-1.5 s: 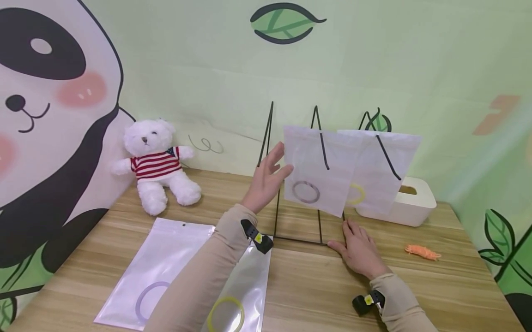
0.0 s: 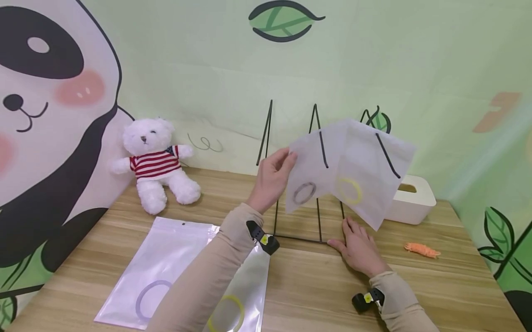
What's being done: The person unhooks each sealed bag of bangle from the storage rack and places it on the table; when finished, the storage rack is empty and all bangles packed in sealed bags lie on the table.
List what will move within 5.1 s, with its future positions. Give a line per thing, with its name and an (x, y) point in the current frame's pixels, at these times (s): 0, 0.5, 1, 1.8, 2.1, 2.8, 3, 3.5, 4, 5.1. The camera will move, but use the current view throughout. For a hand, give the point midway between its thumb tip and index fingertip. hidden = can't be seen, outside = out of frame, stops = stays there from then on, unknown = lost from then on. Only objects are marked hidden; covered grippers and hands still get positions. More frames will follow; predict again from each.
sealed bag with dark gray-purple bangle: (317, 168) (316, 172) (314, 173) (313, 184) (314, 187) (312, 192) (313, 193) (312, 196) (312, 201) (318, 256)
left hand: (293, 152) (294, 150) (291, 151) (291, 160) (290, 163) (289, 167) (289, 168) (288, 170) (289, 173) (286, 209)

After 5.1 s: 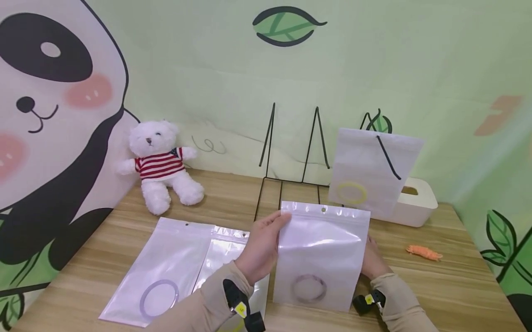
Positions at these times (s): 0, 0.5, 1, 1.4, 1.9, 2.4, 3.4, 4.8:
sealed bag with dark gray-purple bangle: (320, 256) (310, 272) (305, 282) (304, 287) stops
left hand: (288, 209) (284, 216) (285, 228) (281, 236) (284, 232) (281, 235) (262, 214) (262, 217)
right hand: (335, 232) (329, 232) (334, 226) (333, 226) (332, 225) (330, 225) (332, 224) (339, 216)

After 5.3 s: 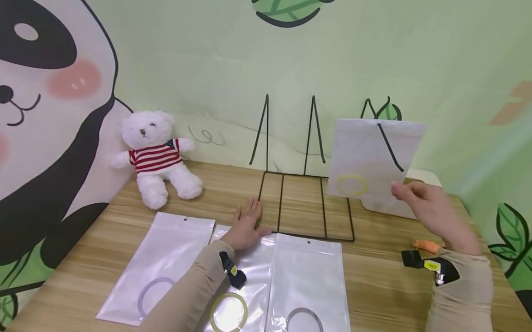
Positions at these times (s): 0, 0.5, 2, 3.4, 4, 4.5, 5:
sealed bag with yellow bangle: (374, 160) (374, 160) (373, 163) (376, 168) (376, 167) (380, 168) (384, 173)
right hand: (380, 189) (407, 154) (401, 144) (399, 143) (402, 145) stops

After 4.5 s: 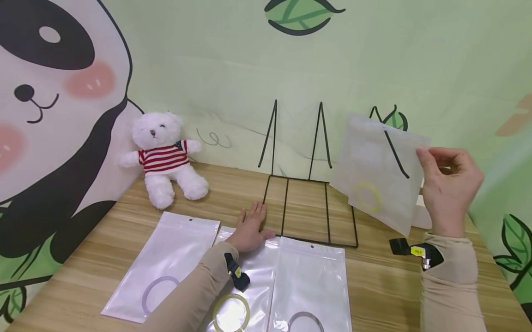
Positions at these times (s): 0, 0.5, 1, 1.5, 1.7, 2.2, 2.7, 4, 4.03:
sealed bag with yellow bangle: (386, 174) (389, 179) (394, 185) (397, 192) (397, 193) (399, 197) (401, 201) (410, 214) (410, 215)
right hand: (409, 151) (412, 151) (416, 154) (417, 157) (418, 160) (421, 163) (428, 167) (436, 176) (437, 176)

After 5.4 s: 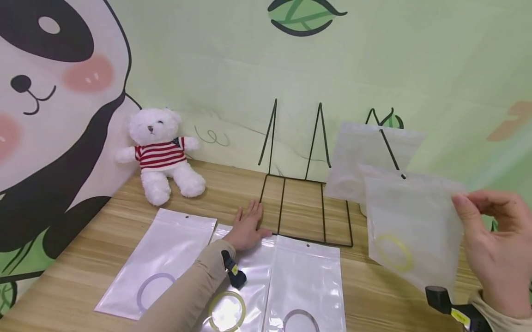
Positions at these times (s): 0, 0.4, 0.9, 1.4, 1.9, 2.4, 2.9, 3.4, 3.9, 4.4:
sealed bag with yellow bangle: (412, 230) (414, 233) (398, 257) (400, 259) (400, 266) (394, 281) (388, 287) (386, 293) (384, 295) (382, 297)
right hand: (445, 194) (451, 200) (434, 217) (432, 222) (433, 225) (414, 236) (406, 248) (400, 256) (396, 260) (393, 264)

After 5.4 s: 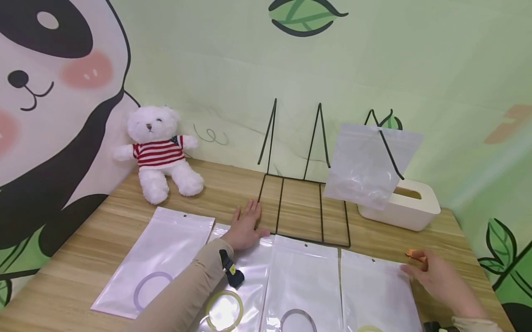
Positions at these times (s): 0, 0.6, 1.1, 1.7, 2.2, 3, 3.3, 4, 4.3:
right hand: (392, 252) (397, 213) (401, 188) (403, 167) (403, 153) stops

